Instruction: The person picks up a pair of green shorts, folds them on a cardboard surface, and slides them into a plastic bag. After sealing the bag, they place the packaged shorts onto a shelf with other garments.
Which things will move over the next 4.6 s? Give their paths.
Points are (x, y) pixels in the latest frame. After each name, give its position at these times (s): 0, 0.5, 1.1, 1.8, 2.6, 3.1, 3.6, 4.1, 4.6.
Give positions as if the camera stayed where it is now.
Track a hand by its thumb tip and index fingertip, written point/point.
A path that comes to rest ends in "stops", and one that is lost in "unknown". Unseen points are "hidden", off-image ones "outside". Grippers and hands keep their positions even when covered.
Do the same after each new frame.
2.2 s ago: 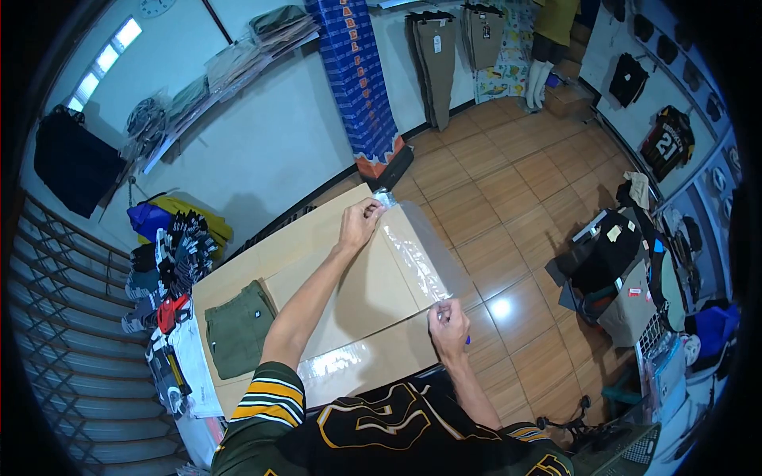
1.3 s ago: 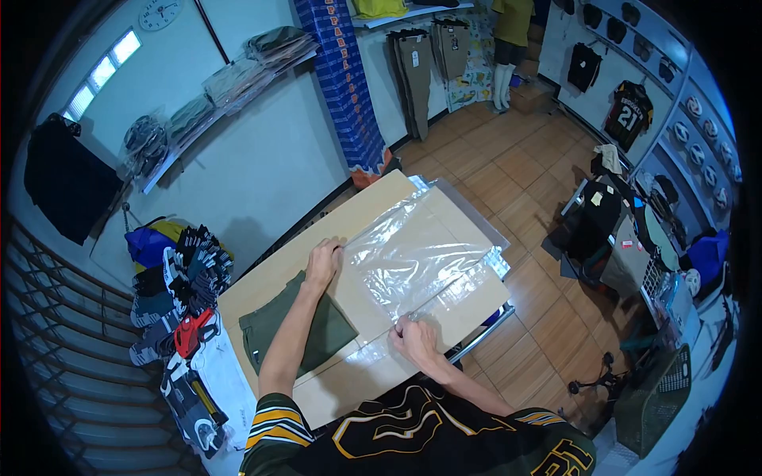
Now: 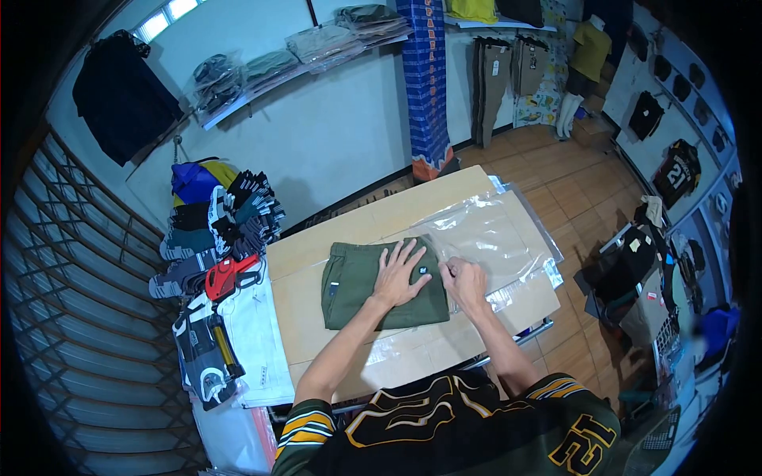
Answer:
folded green shorts: (385, 284) (387, 279) (392, 275) (475, 250) (502, 235) (491, 238) (555, 206) (606, 163) (544, 205)
clear plastic bag: (482, 244) (482, 245) (486, 247) (491, 247) (500, 237) (481, 243) (549, 209) (604, 165) (539, 213)
left hand: (429, 279)/(423, 248) (428, 253)/(422, 234) (366, 286)/(350, 272) (431, 295)/(425, 268) (439, 275)/(436, 264) (426, 280)/(425, 276) (426, 281)/(425, 276) (448, 273)/(438, 267) (467, 283)/(454, 276)
right hand: (443, 265)/(450, 271) (449, 291)/(454, 289) (448, 302)/(453, 301) (485, 294)/(488, 294) (552, 233)/(559, 226) (527, 219)/(526, 221) (586, 187)/(588, 189) (640, 165)/(646, 163) (572, 168)/(573, 160)

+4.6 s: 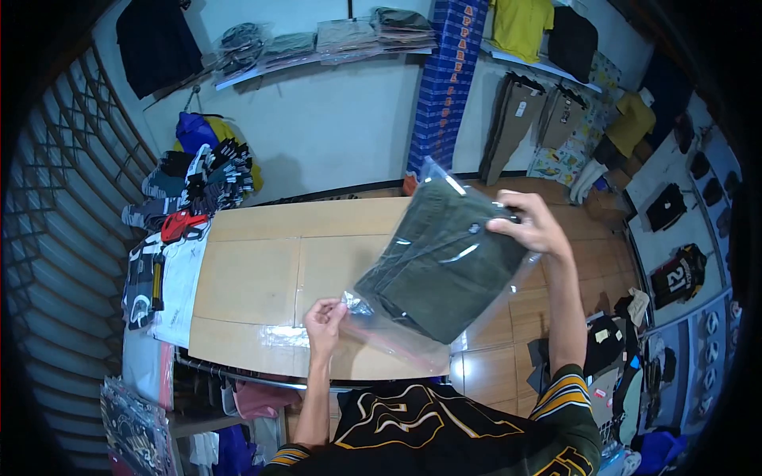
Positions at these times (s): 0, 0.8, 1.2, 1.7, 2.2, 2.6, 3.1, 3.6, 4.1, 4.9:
folded green shorts: (445, 259) (374, 286) (386, 273) (348, 279) (344, 289) stops
clear plastic bag: (437, 267) (375, 299) (385, 286) (346, 293) (339, 302) (338, 306) stops
left hand: (342, 308)/(336, 296) (333, 344)/(331, 337) (338, 331)/(337, 322) (302, 346)/(299, 336) (278, 353)/(276, 341) (276, 353)/(275, 342) (278, 353)/(275, 347) (281, 355)/(276, 346) (285, 356)/(279, 344) (291, 358)/(290, 346)
right hand: (488, 228)/(501, 220) (427, 295)/(431, 290) (425, 342)/(428, 335) (388, 341)/(393, 329) (391, 368)/(403, 364) (394, 374)/(406, 369) (395, 373)/(407, 371) (391, 374)/(406, 370) (387, 372)/(402, 367) (379, 374)/(397, 363)

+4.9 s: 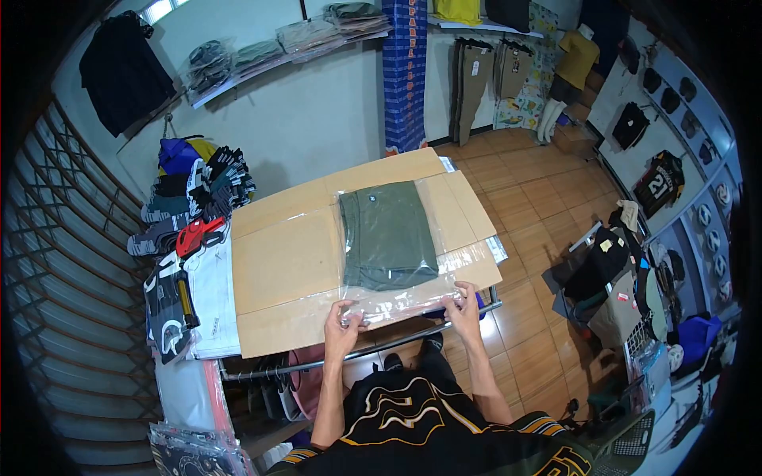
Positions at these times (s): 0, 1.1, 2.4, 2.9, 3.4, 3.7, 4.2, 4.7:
left hand: (358, 314)/(353, 304) (371, 312)/(371, 307) (378, 310)/(376, 303) (377, 309)/(373, 301) (369, 311)/(364, 302) (371, 313)/(366, 303) (375, 313)/(370, 301) (377, 311)/(372, 303)
right hand: (444, 299)/(455, 284) (433, 303)/(437, 293) (455, 298)/(465, 289) (451, 304)/(461, 293) (438, 316)/(447, 304) stops

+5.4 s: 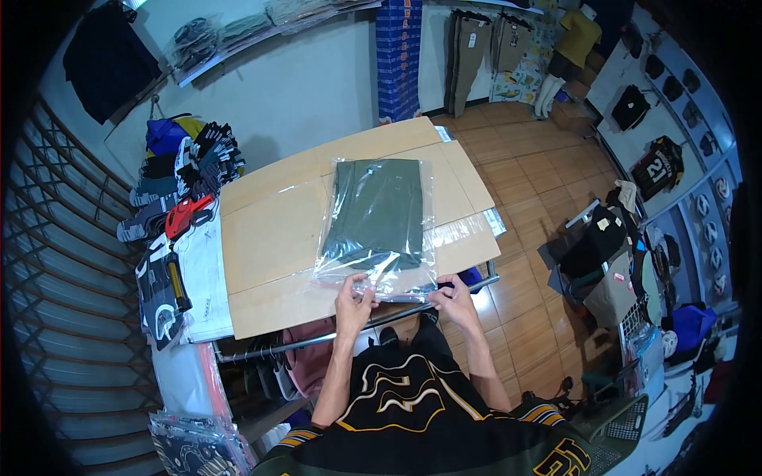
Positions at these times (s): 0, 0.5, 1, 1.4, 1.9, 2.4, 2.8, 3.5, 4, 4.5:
folded green shorts: (375, 214) (375, 214) (375, 214) (375, 214) (374, 217) (377, 226) (419, 250) (572, 257) (595, 218) (560, 144)
clear plastic bag: (376, 227) (375, 227) (376, 227) (377, 226) (375, 229) (378, 238) (423, 264) (572, 266) (592, 227) (561, 150)
left hand: (371, 287)/(364, 277) (379, 288)/(373, 277) (384, 288)/(379, 277) (388, 286)/(383, 277) (390, 290)/(387, 281) (389, 310)/(390, 294) (389, 264)/(361, 248) (572, 253)/(564, 234) (589, 213)/(585, 201) (555, 140)/(544, 130)
right hand: (430, 294)/(437, 281) (430, 293)/(437, 280) (434, 288)/(440, 281) (432, 290)/(439, 280) (431, 277)/(438, 271) (413, 249)/(427, 241) (458, 272)/(456, 258) (586, 280)/(579, 278) (604, 239)/(601, 241) (577, 160)/(573, 157)

